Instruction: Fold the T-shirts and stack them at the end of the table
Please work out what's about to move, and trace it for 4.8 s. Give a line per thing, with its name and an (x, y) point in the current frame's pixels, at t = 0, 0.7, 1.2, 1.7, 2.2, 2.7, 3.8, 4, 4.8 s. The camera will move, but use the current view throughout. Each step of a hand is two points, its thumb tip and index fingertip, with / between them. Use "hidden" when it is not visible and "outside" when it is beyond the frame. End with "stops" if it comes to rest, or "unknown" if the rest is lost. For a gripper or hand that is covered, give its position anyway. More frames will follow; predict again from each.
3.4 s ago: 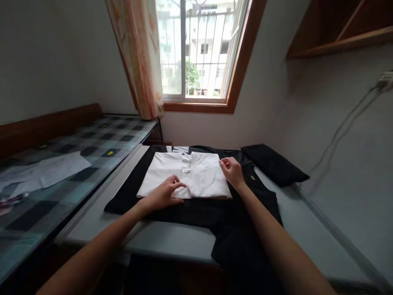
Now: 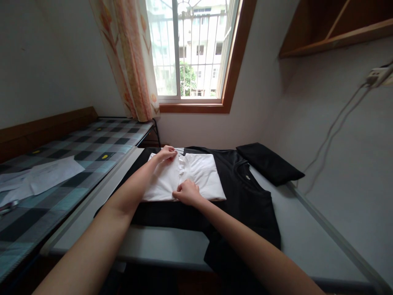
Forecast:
white T-shirt: (182, 175) (184, 175) (183, 174) (182, 175) (180, 176) (179, 175) (181, 176) (181, 176) (204, 180)
right hand: (175, 193)/(177, 195) (188, 200)/(183, 191) (189, 197)/(185, 196) (187, 194)/(186, 194) (199, 179)/(206, 168) (199, 181)/(207, 170) (213, 174)/(216, 177) (214, 175)/(215, 177) (236, 176)/(238, 178)

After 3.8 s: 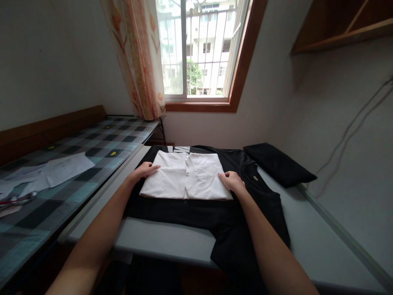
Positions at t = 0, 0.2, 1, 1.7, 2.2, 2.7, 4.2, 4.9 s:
white T-shirt: (187, 175) (187, 174) (210, 179) (211, 180) (211, 179) (187, 180) stops
left hand: (161, 168)/(155, 170) (161, 170)/(157, 167) (178, 173)/(172, 161) (197, 194)/(200, 179) (197, 194)/(199, 180) (170, 158)/(178, 163) (179, 170)/(181, 163) (182, 161)/(181, 156)
right hand: (219, 174)/(222, 177) (220, 174)/(221, 177) (243, 176)/(245, 178) (241, 178)/(242, 175) (239, 166)/(240, 164) (186, 159)/(186, 153) (190, 180)/(194, 167) (198, 173)/(200, 173)

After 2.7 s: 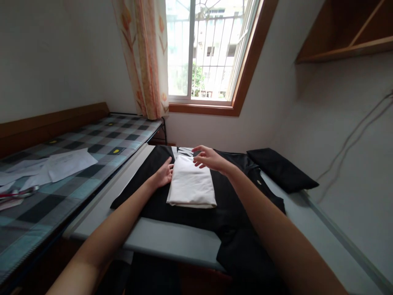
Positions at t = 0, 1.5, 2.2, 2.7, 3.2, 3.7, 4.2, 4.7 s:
white T-shirt: (192, 181) (191, 180) (192, 181) (190, 181) (203, 164) (200, 169) stops
left hand: (175, 159)/(183, 164) (184, 171)/(186, 164) (186, 162)/(185, 157) (189, 160)/(182, 160) (180, 155)/(173, 152) (178, 168)/(174, 168) (180, 169)/(176, 174) (183, 171)/(179, 174)
right hand: (194, 160)/(193, 154) (194, 182)/(198, 169) (203, 175)/(205, 175) (200, 187)/(205, 187) (229, 163)/(234, 158) (224, 172)/(225, 175) stops

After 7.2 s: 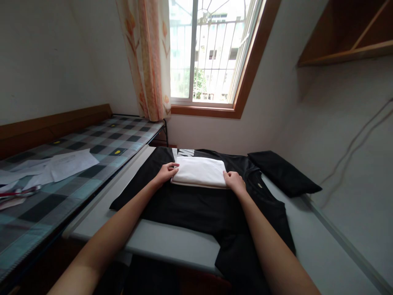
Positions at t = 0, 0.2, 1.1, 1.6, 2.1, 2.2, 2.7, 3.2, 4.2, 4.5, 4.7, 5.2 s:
left hand: (180, 170)/(179, 166) (180, 170)/(179, 168) (179, 175)/(175, 171) (193, 181)/(194, 168) (195, 182)/(191, 174) (199, 176)/(196, 172) (199, 168)/(194, 159) (197, 170)/(198, 162) (176, 158)/(175, 164) stops
right hand: (224, 172)/(224, 179) (225, 172)/(225, 178) (226, 175)/(226, 179) (207, 176)/(209, 164) (207, 179)/(214, 170) (207, 179)/(214, 170) (209, 179)/(214, 170) (206, 168)/(205, 161) (216, 169)/(217, 166) stops

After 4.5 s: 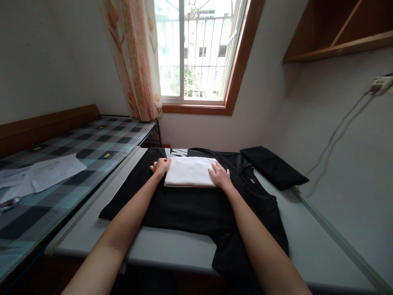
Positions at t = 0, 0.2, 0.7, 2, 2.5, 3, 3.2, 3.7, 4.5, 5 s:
left hand: (171, 159)/(170, 163) (172, 159)/(171, 163) (172, 158)/(171, 166) (170, 157)/(167, 153) (197, 172)/(194, 161) (196, 171)/(189, 160) (193, 169)/(184, 159) (186, 169)/(177, 159) (189, 176)/(191, 168) unknown

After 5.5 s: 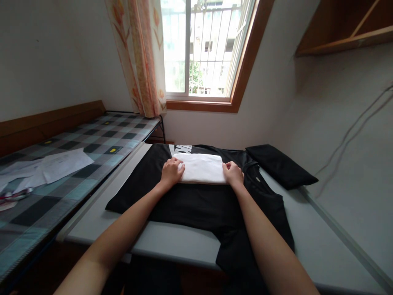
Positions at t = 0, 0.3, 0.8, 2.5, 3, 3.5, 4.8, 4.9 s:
white T-shirt: (198, 168) (198, 168) (198, 168) (206, 174) (226, 170) (272, 161) (283, 162) (283, 162)
left hand: (183, 165)/(183, 164) (176, 166)/(167, 170) (176, 168)/(170, 173) (182, 174)/(183, 172) (196, 166)/(197, 164) (235, 154)/(239, 149) (250, 151)/(248, 146) (251, 150)/(248, 145)
right hand: (223, 164)/(224, 166) (221, 166)/(226, 172) (218, 166)/(225, 170) (226, 176)/(228, 175) (250, 169)/(253, 169) (300, 160)/(298, 154) (298, 173)/(302, 171) (299, 174)/(305, 170)

